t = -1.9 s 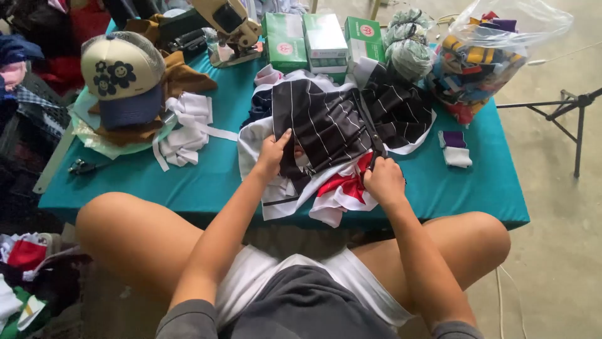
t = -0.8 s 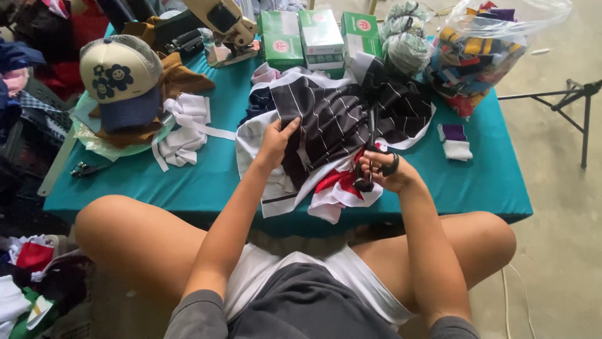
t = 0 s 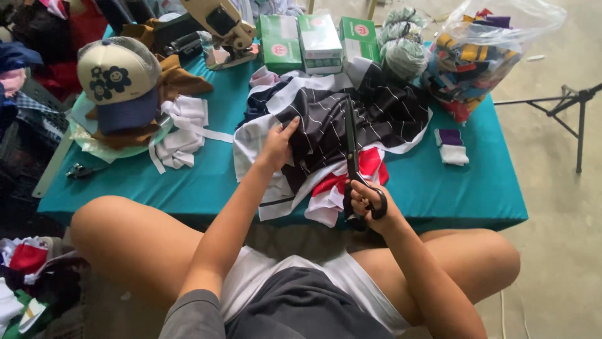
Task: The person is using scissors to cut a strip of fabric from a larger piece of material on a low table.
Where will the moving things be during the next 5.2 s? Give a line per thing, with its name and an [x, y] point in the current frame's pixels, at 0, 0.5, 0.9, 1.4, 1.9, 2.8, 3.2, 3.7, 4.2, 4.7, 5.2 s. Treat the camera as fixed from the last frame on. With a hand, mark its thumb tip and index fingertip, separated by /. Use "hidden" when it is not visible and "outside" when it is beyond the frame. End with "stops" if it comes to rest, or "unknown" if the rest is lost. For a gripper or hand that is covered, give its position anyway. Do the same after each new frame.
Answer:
large black scissors: [354, 164] [344, 167] [333, 172] [332, 174] [334, 181] [324, 174] stops
left hand: [302, 115]/[303, 123] [295, 109]/[299, 116] [305, 118]/[301, 116] [295, 112]/[293, 112] [289, 107]/[291, 108] [296, 112]/[301, 123] [297, 113]/[300, 124] [306, 111]/[306, 133] [301, 116]/[297, 134] [293, 101]/[299, 115] [294, 102]/[301, 111]
right hand: [352, 178]/[357, 189] [347, 190]/[336, 189] [335, 203]/[332, 208] [337, 205]/[333, 208] [349, 214]/[346, 220] [322, 197]/[321, 201] [322, 198]/[318, 194] [319, 202]/[315, 195] [321, 202]/[316, 198] [322, 210]/[320, 207] [328, 206]/[319, 199]

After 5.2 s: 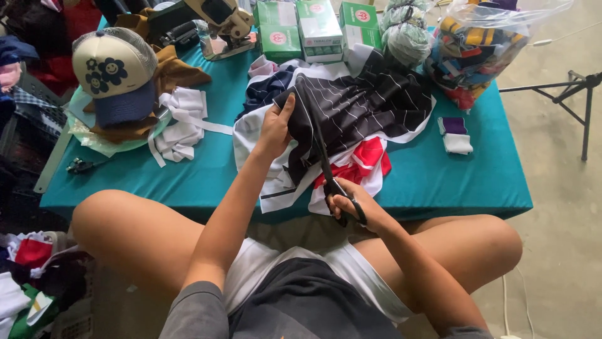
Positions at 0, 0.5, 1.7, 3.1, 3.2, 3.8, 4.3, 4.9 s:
large black scissors: [325, 164] [327, 159] [323, 156] [324, 156] [324, 156] [326, 156] [326, 166] [362, 149]
left hand: [294, 93]/[302, 101] [296, 95]/[301, 110] [291, 89]/[301, 103] [291, 86]/[300, 105] [290, 86]/[299, 106] [290, 88]/[299, 108] [276, 98]/[285, 114] [318, 123]/[301, 136]
right hand: [330, 197]/[321, 191] [333, 191]/[321, 178] [322, 188]/[320, 175] [321, 187]/[322, 179] [321, 187]/[322, 178] [324, 188]/[324, 180] [339, 195]/[335, 202] [372, 172]/[361, 180]

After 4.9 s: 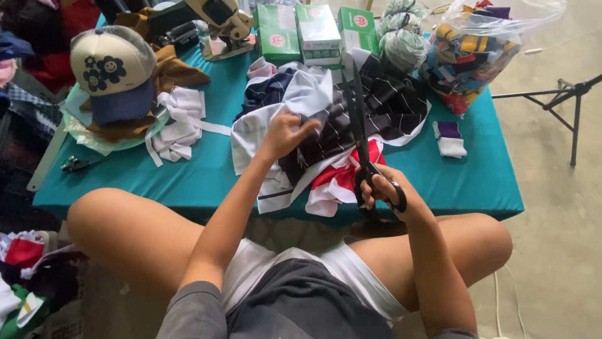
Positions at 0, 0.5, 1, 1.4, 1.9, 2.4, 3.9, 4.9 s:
large black scissors: [362, 151] [358, 153] [344, 170] [332, 180] [324, 168] [324, 157] [307, 166] [305, 166]
left hand: [318, 125]/[301, 138] [262, 92]/[283, 91] [260, 87]/[268, 77] [272, 92]/[271, 75] [278, 96]/[279, 83] [284, 96]/[286, 87] [283, 107]/[281, 124] [271, 92]/[283, 108]
right hand: [371, 173]/[360, 181] [370, 173]/[359, 182] [363, 197]/[351, 207] [353, 212]/[347, 220] [332, 202]/[325, 198] [327, 187]/[319, 174] [308, 176]/[310, 187] [303, 194]/[300, 185]

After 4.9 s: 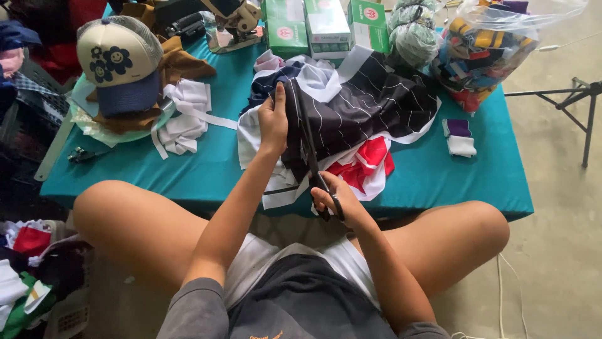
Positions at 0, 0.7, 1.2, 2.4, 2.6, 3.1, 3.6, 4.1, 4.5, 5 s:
left hand: [279, 85]/[291, 102] [290, 98]/[302, 114] [288, 104]/[298, 101] [282, 98]/[291, 92] stops

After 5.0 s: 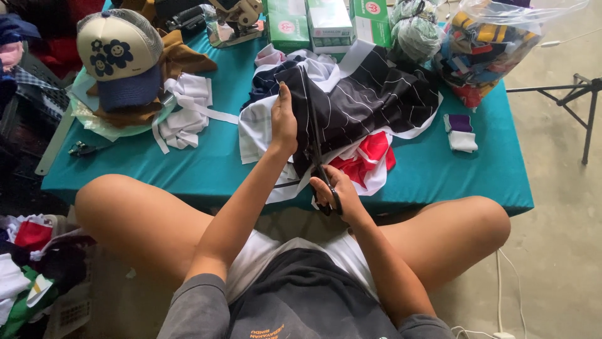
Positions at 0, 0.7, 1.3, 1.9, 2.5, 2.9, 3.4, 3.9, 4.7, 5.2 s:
large black scissors: [317, 153] [318, 157] [364, 150] [327, 162] [321, 153] [329, 142] [320, 152] [324, 150] stops
left hand: [278, 92]/[292, 88] [279, 91]/[289, 87] [309, 99]/[305, 107] [278, 71]/[286, 86] [282, 90]/[289, 105] [310, 95]/[317, 108] [305, 89]/[302, 100] [284, 85]/[297, 104] [282, 76]/[302, 88] [284, 81]/[303, 92]
right hand: [312, 180]/[310, 176] [312, 185]/[312, 180] [356, 188]/[362, 166] [342, 213]/[328, 191] [325, 195]/[318, 167] [330, 182]/[323, 158] [323, 194]/[320, 165] [330, 191]/[322, 164] [327, 189]/[322, 163] [325, 188]/[322, 165]

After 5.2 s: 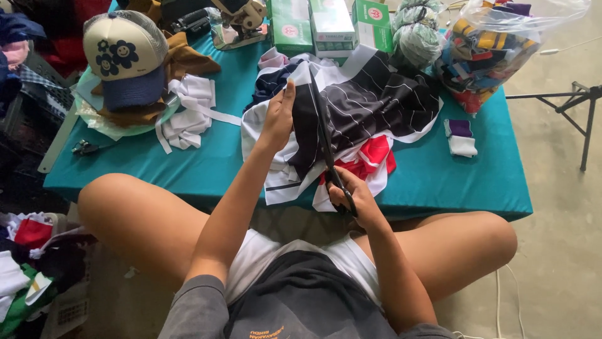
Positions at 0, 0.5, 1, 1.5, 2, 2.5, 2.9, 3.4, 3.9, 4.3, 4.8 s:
left hand: [288, 84]/[306, 95] [290, 78]/[307, 94] [287, 81]/[304, 95] [286, 82]/[305, 94] [300, 93]/[312, 110] [309, 96]/[313, 108] [303, 87]/[312, 96] [306, 92]/[314, 104] [302, 84]/[313, 95] stops

